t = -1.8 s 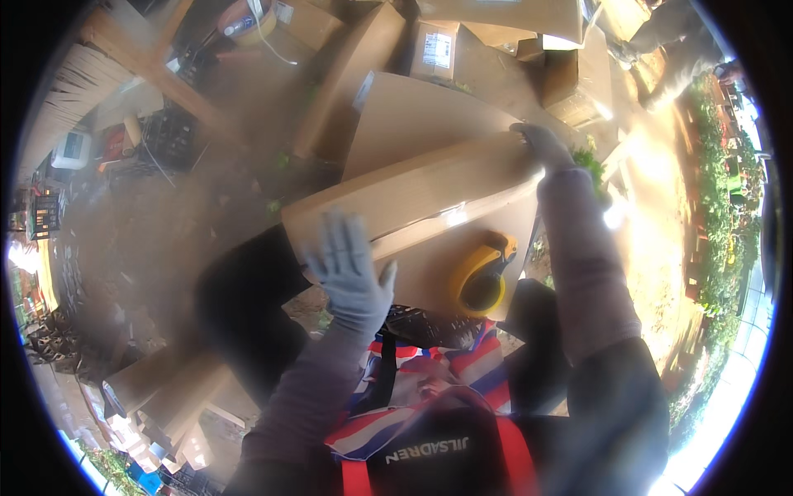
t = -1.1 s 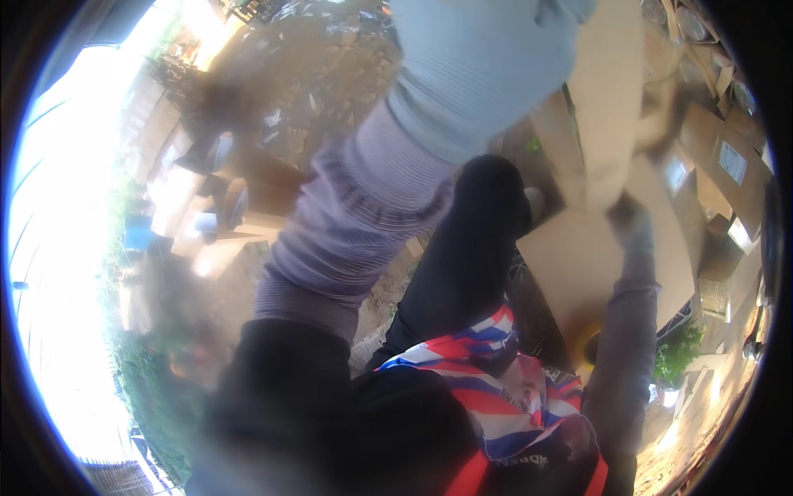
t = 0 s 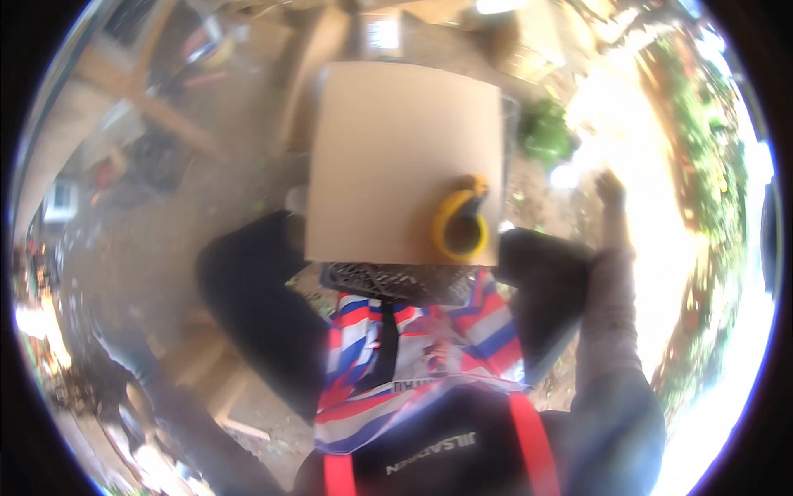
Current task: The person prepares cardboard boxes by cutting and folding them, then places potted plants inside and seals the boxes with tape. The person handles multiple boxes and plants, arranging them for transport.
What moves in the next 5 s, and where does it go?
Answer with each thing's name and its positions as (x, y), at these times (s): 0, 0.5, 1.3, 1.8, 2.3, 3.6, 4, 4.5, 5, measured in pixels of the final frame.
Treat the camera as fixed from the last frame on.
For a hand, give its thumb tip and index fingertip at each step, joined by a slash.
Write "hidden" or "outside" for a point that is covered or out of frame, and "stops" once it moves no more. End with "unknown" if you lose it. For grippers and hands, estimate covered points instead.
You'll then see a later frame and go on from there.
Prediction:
yellow tape dispenser: (461, 224) (461, 224) (461, 224) (461, 224) (461, 224) (531, 168) (503, 164) hidden hidden
white shipping label: hidden (561, 184) (463, 215) (116, 395) hidden hidden hidden hidden hidden
square cardboard sheet: (406, 164) (406, 164) (406, 164) (406, 164) (406, 164) (410, 163) (370, 139) (343, 95) (384, 50)
left hand: (124, 302)/(104, 296) (312, 184)/(312, 159) (428, 165)/(441, 174) (123, 415)/(125, 416) (93, 375)/(79, 381) (348, 202)/(321, 181) (272, 182)/(255, 180) (213, 182)/(217, 172) (276, 206)/(276, 185)
right hand: (590, 184)/(596, 170) (551, 186)/(555, 176) (551, 219)/(549, 207) (502, 182)/(491, 161) (514, 183)/(508, 161) (526, 189)/(533, 148) (487, 183)/(490, 148) (484, 155)/(478, 136) (508, 181)/(511, 173)

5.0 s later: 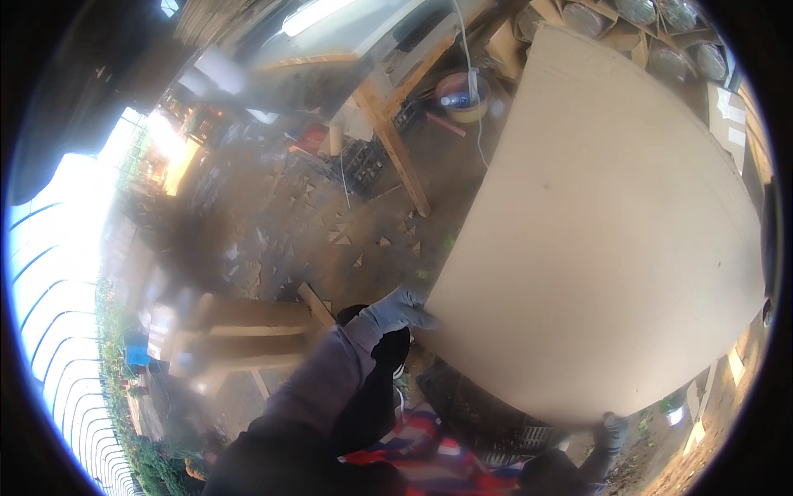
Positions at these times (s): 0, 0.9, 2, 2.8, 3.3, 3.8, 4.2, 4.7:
square cardboard sheet: (601, 236) (305, 230) (151, 140) (219, 62) (206, 64) (206, 64) hidden hidden
left hand: (433, 327)/(445, 310) (294, 422)/(297, 415) (171, 266)/(174, 266) (138, 198)/(139, 198) (134, 176)/(136, 177) (138, 156)/(140, 155) (153, 164)/(153, 166) (163, 114)/(165, 114)
right hand: (602, 406)/(611, 400) (376, 390)/(407, 327) (167, 123)/(172, 121) (208, 79)/(214, 79) (186, 89)/(186, 79) (189, 98)/(192, 97) (180, 113)/(183, 111) (171, 99)/(173, 94)

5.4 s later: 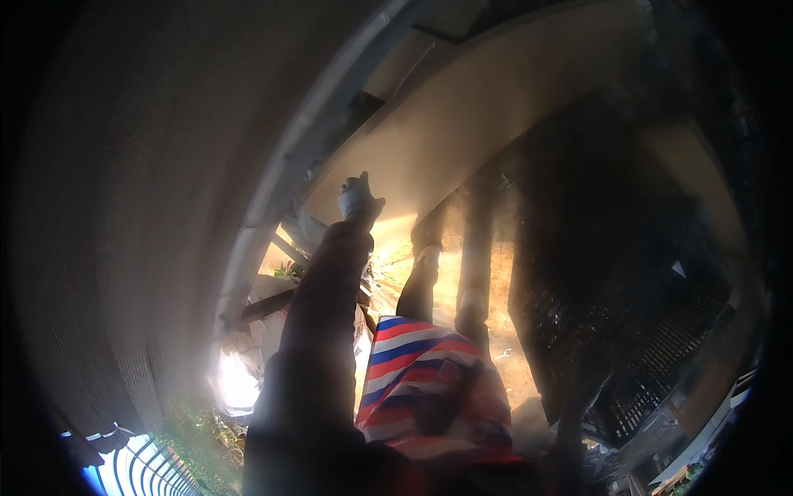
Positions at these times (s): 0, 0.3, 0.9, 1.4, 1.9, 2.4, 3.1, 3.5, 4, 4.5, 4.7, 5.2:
stack of long cardboard sheets: (458, 118) (458, 118) (453, 127) (455, 135) (456, 134) (470, 132) (539, 136) (733, 148) hidden hidden hidden (617, 489)
left hand: (380, 202)/(363, 176) (354, 182)/(338, 160) (354, 177)/(335, 158) (363, 195)/(345, 171) (363, 200)/(348, 181) (379, 205)/(367, 196) (491, 108)/(514, 97) unknown
right hand: (578, 361)/(612, 356) (577, 374)/(614, 372) (577, 378)/(613, 375) (578, 376)/(612, 373) (577, 374)/(608, 372) (573, 366)/(611, 357) (506, 426)/(602, 400) unknown

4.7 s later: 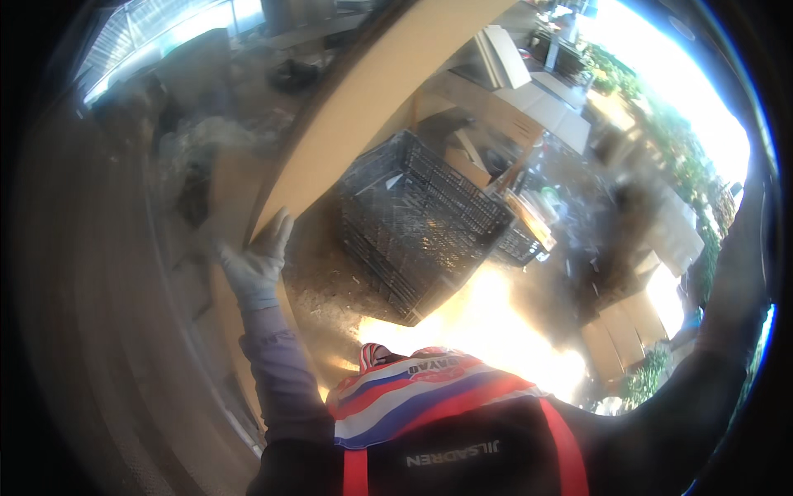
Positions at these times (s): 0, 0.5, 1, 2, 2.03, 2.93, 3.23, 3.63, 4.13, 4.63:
square cardboard sheet: hidden hidden (561, 82) (561, 82) (561, 82) (561, 82) (560, 101) (571, 90) (566, 96) (567, 95)
stack of long cardboard sheets: (372, 93) (569, 199) (621, 165) (601, 102) (600, 102) (591, 77) (590, 74) (587, 75) (586, 73) (592, 66)
left hand: (217, 230)/(257, 205) (303, 219)/(301, 221) (418, 223)/(402, 204) (547, 166)/(539, 166) (551, 164)/(544, 163) (575, 137)/(571, 141) (579, 134)/(576, 139) (580, 135)/(578, 140) (583, 131)/(581, 137) (578, 114)/(575, 116)
right hand: (637, 68)/(637, 50) (690, 222)/(694, 219) (651, 187)/(651, 180) (610, 109)/(606, 102) (608, 111)/(604, 103) (580, 107)/(576, 109) (581, 115)/(581, 116) (578, 101)/(575, 101) (587, 115)/(588, 120) (584, 119)/(581, 115)

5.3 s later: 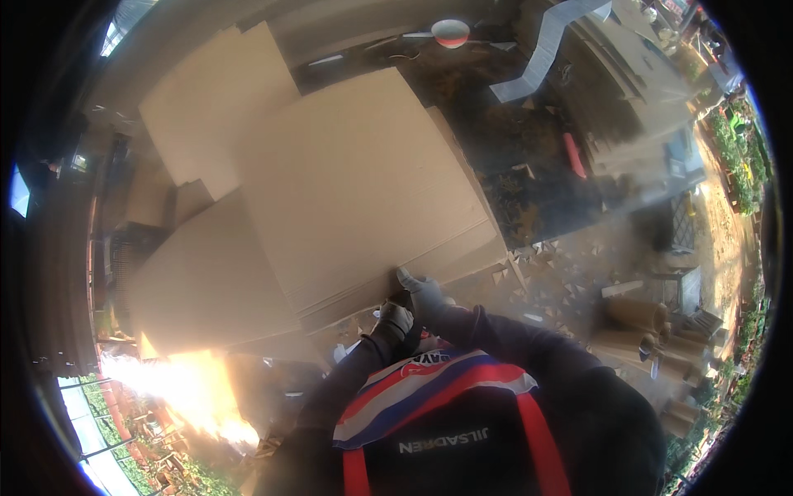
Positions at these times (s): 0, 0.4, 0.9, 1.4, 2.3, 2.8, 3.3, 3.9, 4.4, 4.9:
square cardboard sheet: (365, 198) (383, 225) (345, 223) (379, 217) (391, 214) (448, 195) (474, 203) (487, 200) (485, 192) (481, 189)
stack of long cardboard sheets: (223, 273) (223, 273) (223, 273) (223, 273) (219, 293) (263, 261) (337, 219) (372, 203) (400, 191) (400, 191)
left hand: (399, 293)/(406, 287) (387, 324)/(400, 323) (309, 293)/(317, 287) (394, 297)/(407, 297) (342, 324)/(354, 314) (280, 332)/(284, 316) (319, 309)/(332, 300) (365, 315)/(364, 317) (408, 257)/(399, 256) (384, 272)/(381, 274)
right hand: (393, 277)/(393, 280) (420, 283)/(414, 293) (444, 203)/(442, 206) (482, 251)/(499, 240) (501, 214)/(500, 212) (552, 226)/(552, 219) (562, 226)/(565, 229) (576, 220)/(578, 222) (568, 219)/(579, 227) (567, 221)/(582, 205)

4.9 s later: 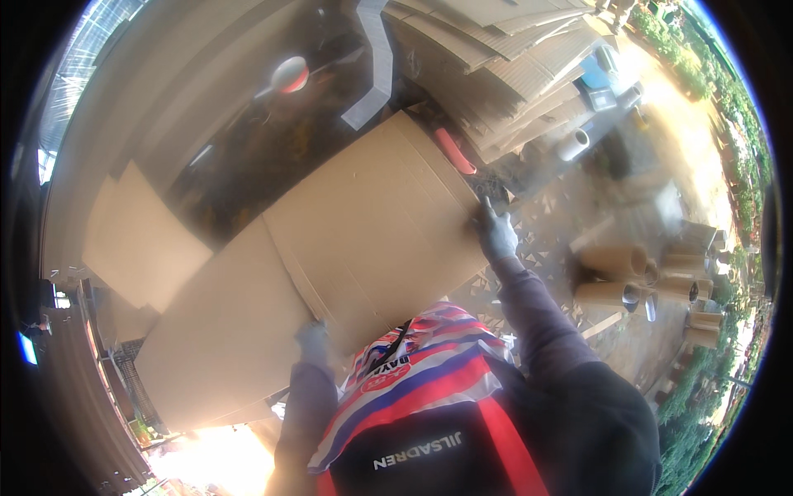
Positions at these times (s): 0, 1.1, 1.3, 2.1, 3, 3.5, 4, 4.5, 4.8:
square cardboard sheet: (374, 223) (382, 234) (379, 231) (379, 231) (379, 231) (379, 231) (341, 239) (259, 325) (263, 315)
slim utility knife: hidden (321, 319) (329, 316) (314, 297) (280, 216) (311, 302) hidden hidden hidden
left hand: (322, 328)/(320, 331) (329, 320)/(324, 325) (338, 317)/(334, 324) (315, 297)/(312, 300) (284, 222)/(278, 226) (309, 295)/(306, 301) (300, 317)/(305, 315) (225, 379)/(225, 377) (231, 363)/(232, 365)
right hand: (476, 221)/(489, 197) (369, 242)/(371, 208) (370, 238)/(374, 202) (364, 240)/(375, 200) (375, 241)/(382, 201) (373, 238)/(382, 199) (437, 190)/(461, 166) (313, 308)/(316, 288) (310, 307)/(314, 282)

